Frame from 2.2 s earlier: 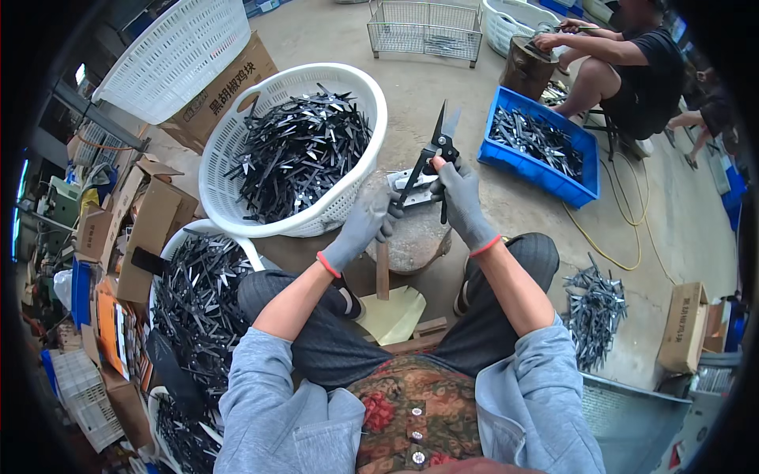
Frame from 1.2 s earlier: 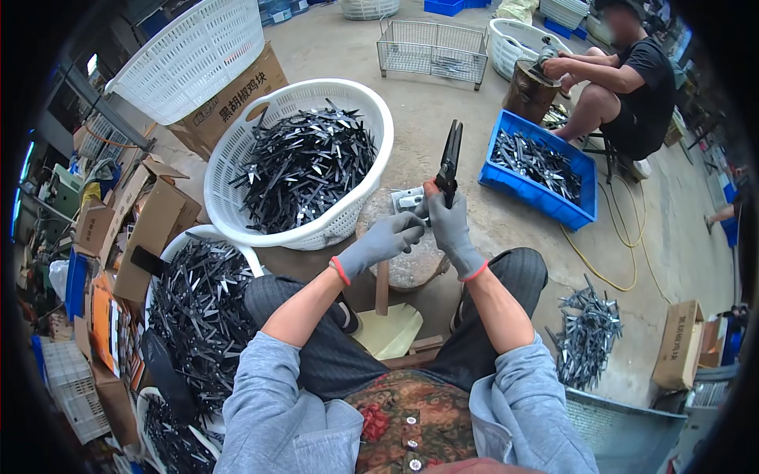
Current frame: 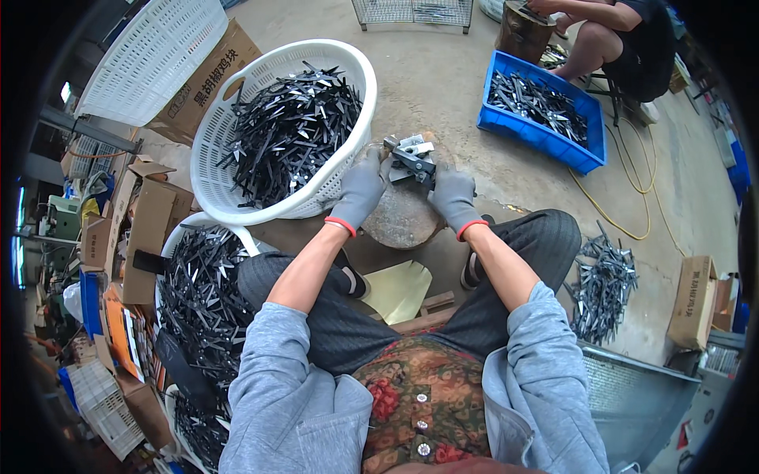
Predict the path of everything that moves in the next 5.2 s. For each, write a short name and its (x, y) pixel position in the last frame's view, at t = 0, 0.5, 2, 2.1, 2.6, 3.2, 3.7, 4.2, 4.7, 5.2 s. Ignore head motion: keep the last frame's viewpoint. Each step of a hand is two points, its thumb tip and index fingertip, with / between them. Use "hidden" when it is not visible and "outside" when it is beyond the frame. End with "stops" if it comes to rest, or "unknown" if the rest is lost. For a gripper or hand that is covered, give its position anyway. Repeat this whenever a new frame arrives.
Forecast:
wooden-handled hammer: (375, 168) (358, 149) (384, 239) stops
black metal shears: (421, 169) (426, 163) (455, 142) (459, 151) (460, 156) (410, 170) (435, 141) (436, 137) (428, 149) (425, 150)
left hand: (387, 161)/(378, 155) (370, 146)/(361, 140) (381, 189)/(379, 176) (386, 186)/(380, 177) (410, 163)/(405, 153) (407, 128)/(429, 141) (336, 104)/(349, 97) (397, 135)/(410, 116) (405, 137)/(417, 110) (400, 133)/(410, 102)
right hand: (435, 188)/(441, 170) (435, 181)/(443, 167) (444, 140)/(435, 149) (451, 146)/(441, 156) (450, 147)/(437, 162) (428, 175)/(390, 197) (430, 155)/(419, 169) (433, 157)/(411, 163) (424, 168)/(406, 176) (419, 168)/(401, 177)

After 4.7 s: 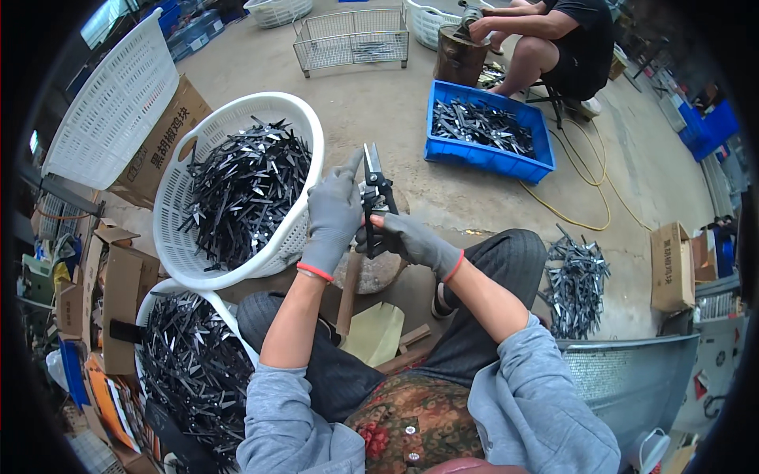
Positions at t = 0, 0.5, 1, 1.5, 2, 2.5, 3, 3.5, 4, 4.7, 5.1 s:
black metal shears: (377, 196) (374, 197) (372, 199) (372, 201) (366, 204) (380, 213) hidden hidden hidden hidden hidden
left hand: (353, 186)/(361, 158) (348, 184)/(354, 152) (345, 185)/(351, 159) (341, 181)/(342, 151) (323, 179)/(311, 147) (312, 185)/(302, 160) (310, 195)/(300, 172) (328, 212)/(321, 199) (243, 221)/(243, 223) (267, 221)/(267, 229) (254, 190)/(256, 206)
right hand: (375, 215)/(360, 225) (371, 216)/(355, 227) (370, 214)/(353, 224) (368, 218)/(354, 228) (360, 223)/(351, 232) (371, 227)/(359, 233) (444, 122)/(431, 137) (338, 171)/(335, 176) (328, 181)/(327, 182) (334, 190)/(332, 188) (311, 192)/(312, 186)

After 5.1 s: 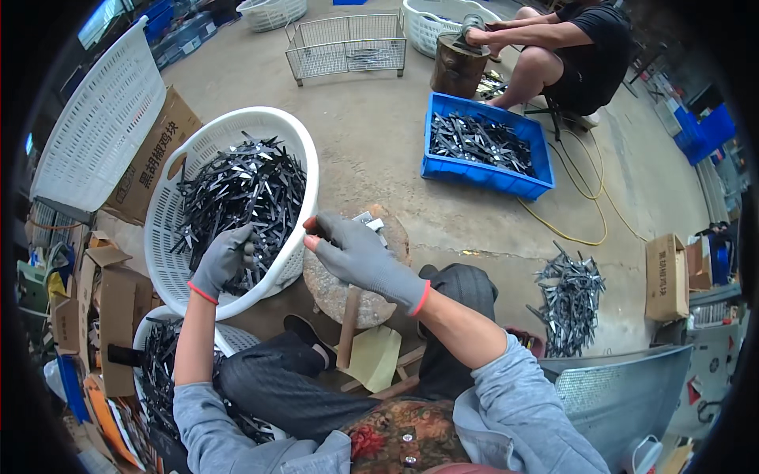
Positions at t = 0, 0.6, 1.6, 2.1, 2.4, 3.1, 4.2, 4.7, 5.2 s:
black metal shears: (243, 246) (370, 174) (353, 187) (337, 198) (337, 219) (333, 226) (285, 175) (313, 236) (318, 237)
left hand: (250, 223)/(253, 240) (313, 229)/(309, 223) (328, 245)/(343, 268) (342, 250)/(352, 239) (336, 284)/(370, 265) (328, 266)/(314, 255) (299, 220)/(283, 220) (308, 260)/(300, 243) (307, 267)/(301, 235)
right hand: (311, 238)/(312, 227) (355, 197)/(334, 180) (332, 217)/(320, 226) (315, 228)/(320, 236) (325, 245)/(316, 254) (418, 154)/(410, 154) (502, 146)/(475, 140) (469, 149)/(449, 151) unknown

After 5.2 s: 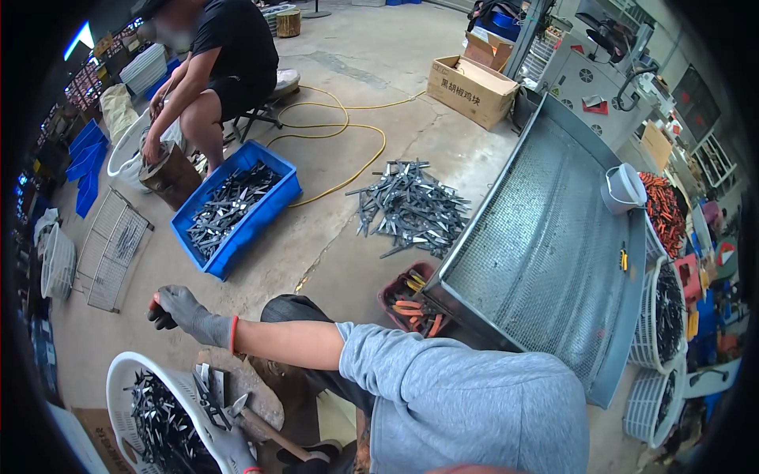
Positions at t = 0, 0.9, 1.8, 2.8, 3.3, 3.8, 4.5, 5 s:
wooden-handled hammer: (268, 430) (268, 430) (268, 430) (268, 430) (268, 430) (265, 427) (201, 415) (195, 407)
black metal shears: (211, 405) (204, 398) (141, 429) (156, 367) (168, 381) (223, 356) (233, 378) (235, 372)
left hand: (230, 427)/(204, 416) (227, 424)/(215, 426) (175, 449)/(176, 414) (202, 425)/(213, 419) (202, 417)/(201, 405) (273, 421)/(251, 428) (201, 402)/(202, 402) (201, 395)/(197, 399)

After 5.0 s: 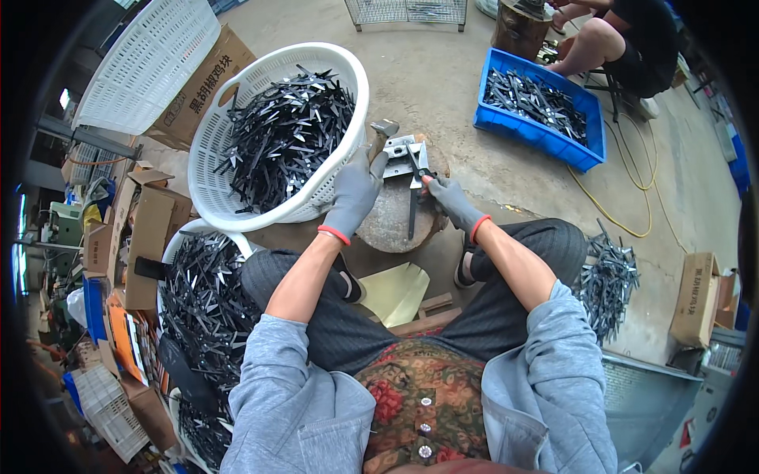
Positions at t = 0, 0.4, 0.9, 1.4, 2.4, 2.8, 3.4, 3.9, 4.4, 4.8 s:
wooden-handled hammer: (371, 154) (357, 220) (351, 219) stops
black metal shears: (419, 180) (417, 149) (395, 122) (419, 119) (479, 99) hidden hidden hidden hidden hidden
left hand: (385, 155)/(373, 151) (374, 213)/(362, 208) (357, 176)/(369, 204) (391, 199)/(393, 212) (384, 193)/(387, 201) (359, 188)/(361, 196) (243, 179)/(241, 181) (263, 172)/(254, 173) (269, 145)/(271, 152) (344, 161)/(345, 180)
right hand: (423, 178)/(423, 194) (421, 154)/(421, 164) (397, 134)/(380, 121) (397, 126)/(406, 135) (497, 84)/(479, 91) (439, 89)/(416, 96) (437, 79)/(411, 83) (421, 89)/(400, 97) (413, 92)/(392, 101) (348, 134)/(343, 136)

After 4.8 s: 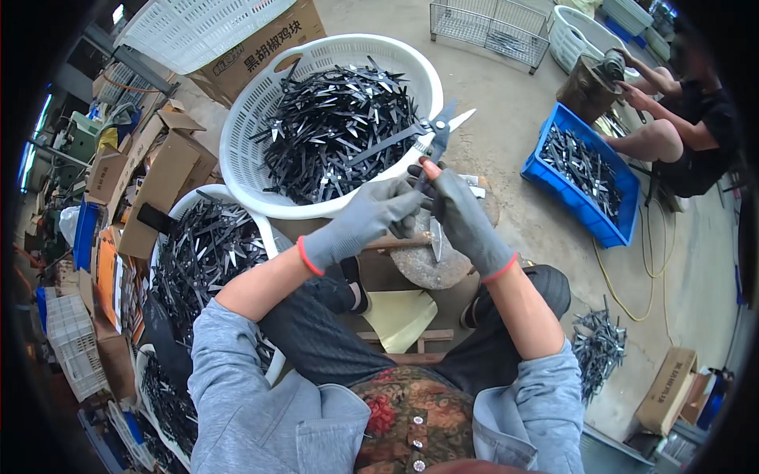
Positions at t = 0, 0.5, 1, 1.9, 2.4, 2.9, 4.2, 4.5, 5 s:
black metal shears: (432, 136) (471, 156) (456, 173) (460, 174) (426, 176) (433, 185) (409, 143) (437, 160) (458, 189)
left hand: (420, 192)/(412, 210) (436, 201)/(434, 233) (439, 223)/(450, 240) (449, 232)/(452, 212) (410, 215)/(404, 191) (413, 214)/(406, 194) (412, 182)/(407, 164) (415, 207)/(418, 184) (430, 218)/(460, 220)
right hand: (432, 164)/(418, 159) (466, 187)/(438, 178) (436, 194)/(426, 196) (443, 194)/(434, 191) (417, 260)/(434, 250) (441, 271)/(455, 265) (434, 272)/(444, 268) (438, 246)/(452, 236) (457, 209)/(432, 200)

